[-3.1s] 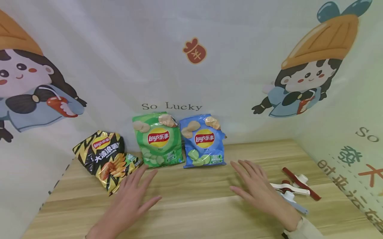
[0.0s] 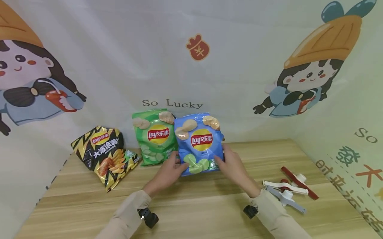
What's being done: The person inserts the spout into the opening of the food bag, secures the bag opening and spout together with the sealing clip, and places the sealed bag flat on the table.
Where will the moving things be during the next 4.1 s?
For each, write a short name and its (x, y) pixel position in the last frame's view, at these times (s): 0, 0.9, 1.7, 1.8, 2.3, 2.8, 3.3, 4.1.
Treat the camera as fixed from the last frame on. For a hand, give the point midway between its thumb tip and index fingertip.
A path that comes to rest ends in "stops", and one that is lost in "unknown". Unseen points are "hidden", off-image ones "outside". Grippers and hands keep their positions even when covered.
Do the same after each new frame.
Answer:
blue Lay's chip bag: (200, 144) (190, 172) (191, 197) (191, 198) (190, 199) (191, 195) stops
gray-blue sealing clip: (286, 200) (286, 200) (286, 200) (286, 200) (286, 200) (286, 200) (277, 197) (263, 203)
white capped spout: (287, 195) (287, 195) (287, 195) (287, 195) (287, 195) (287, 195) (286, 197) (269, 202)
left hand: (183, 156) (173, 180) (172, 208) (172, 208) (169, 204) (167, 200) (173, 195) (185, 197)
right hand: (211, 149) (204, 176) (205, 198) (205, 199) (227, 187) (266, 179) (269, 193) (254, 197)

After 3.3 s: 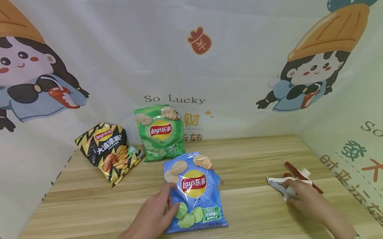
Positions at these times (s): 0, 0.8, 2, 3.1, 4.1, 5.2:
gray-blue sealing clip: (281, 190) (267, 195) (207, 196) (200, 198) (205, 204) (212, 233)
white capped spout: (290, 192) (273, 197) (214, 198) (212, 196) (217, 197) (226, 180)
left hand: (176, 190) (188, 192) (195, 193) (191, 197) (190, 196) (188, 227)
right hand: (272, 188) (257, 193) (208, 195) (205, 194) (209, 192) (215, 176)

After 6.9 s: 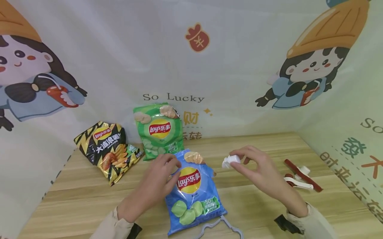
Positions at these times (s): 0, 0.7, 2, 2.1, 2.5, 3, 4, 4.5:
blue Lay's chip bag: (191, 191) (191, 189) (191, 179) (190, 175) (187, 172) (186, 174) (189, 175) (190, 175)
white capped spout: (231, 161) (220, 152) (213, 151) (213, 152) (210, 155) (204, 161) (207, 163) (208, 163)
left hand: (177, 167) (181, 149) (184, 147) (183, 146) (184, 150) (194, 162) (198, 163) (197, 165)
right hand: (223, 157) (213, 149) (207, 147) (207, 148) (204, 151) (200, 156) (200, 160) (201, 160)

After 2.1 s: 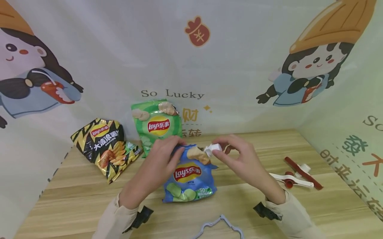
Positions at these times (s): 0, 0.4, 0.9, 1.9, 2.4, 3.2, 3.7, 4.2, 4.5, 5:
blue Lay's chip bag: (190, 176) (187, 172) (186, 174) (189, 175) (190, 175) (189, 179) (190, 179) (184, 182) (182, 184) (182, 184)
gray-blue sealing clip: (221, 220) (221, 220) (221, 220) (221, 220) (221, 220) (221, 220) (221, 220) (221, 219) (222, 219) (226, 210)
white capped spout: (213, 150) (210, 154) (204, 160) (207, 161) (207, 161) (204, 162) (202, 160) (195, 161) (193, 162) (191, 160)
left hand: (182, 145) (183, 148) (194, 160) (198, 161) (197, 163) (193, 164) (191, 161) (189, 156) (188, 160) (187, 160)
right hand: (207, 146) (204, 150) (200, 154) (200, 159) (200, 158) (206, 157) (222, 189) (224, 224) (229, 230) (223, 224)

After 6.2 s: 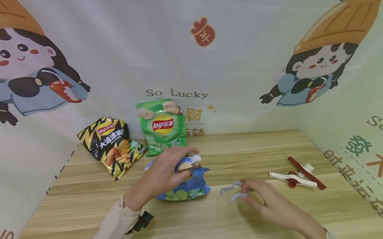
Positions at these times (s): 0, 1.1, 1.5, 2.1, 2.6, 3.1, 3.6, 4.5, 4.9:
gray-blue sealing clip: (237, 189) (216, 166) (215, 159) (201, 172) (197, 168) stops
white capped spout: (196, 159) (196, 159) (196, 159) (198, 161) (198, 160) (201, 162) (202, 161) (204, 163) (204, 164)
right hand: (234, 190) (210, 168) (210, 169) (198, 173) (197, 170) (195, 163) stops

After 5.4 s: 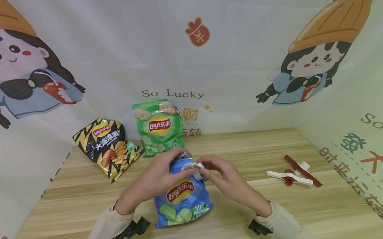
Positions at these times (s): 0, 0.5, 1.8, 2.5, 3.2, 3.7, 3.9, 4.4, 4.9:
gray-blue sealing clip: (194, 169) (196, 169) (195, 169) (197, 170) (194, 169) (192, 167) (192, 167) (195, 162) (207, 155)
left hand: (190, 161) (190, 160) (191, 160) (190, 161) (188, 157) (188, 158) (187, 157) (187, 152) (186, 152)
right hand: (194, 163) (193, 168) (193, 164) (196, 163) (196, 161) (194, 164) (193, 164) (194, 159) (202, 153)

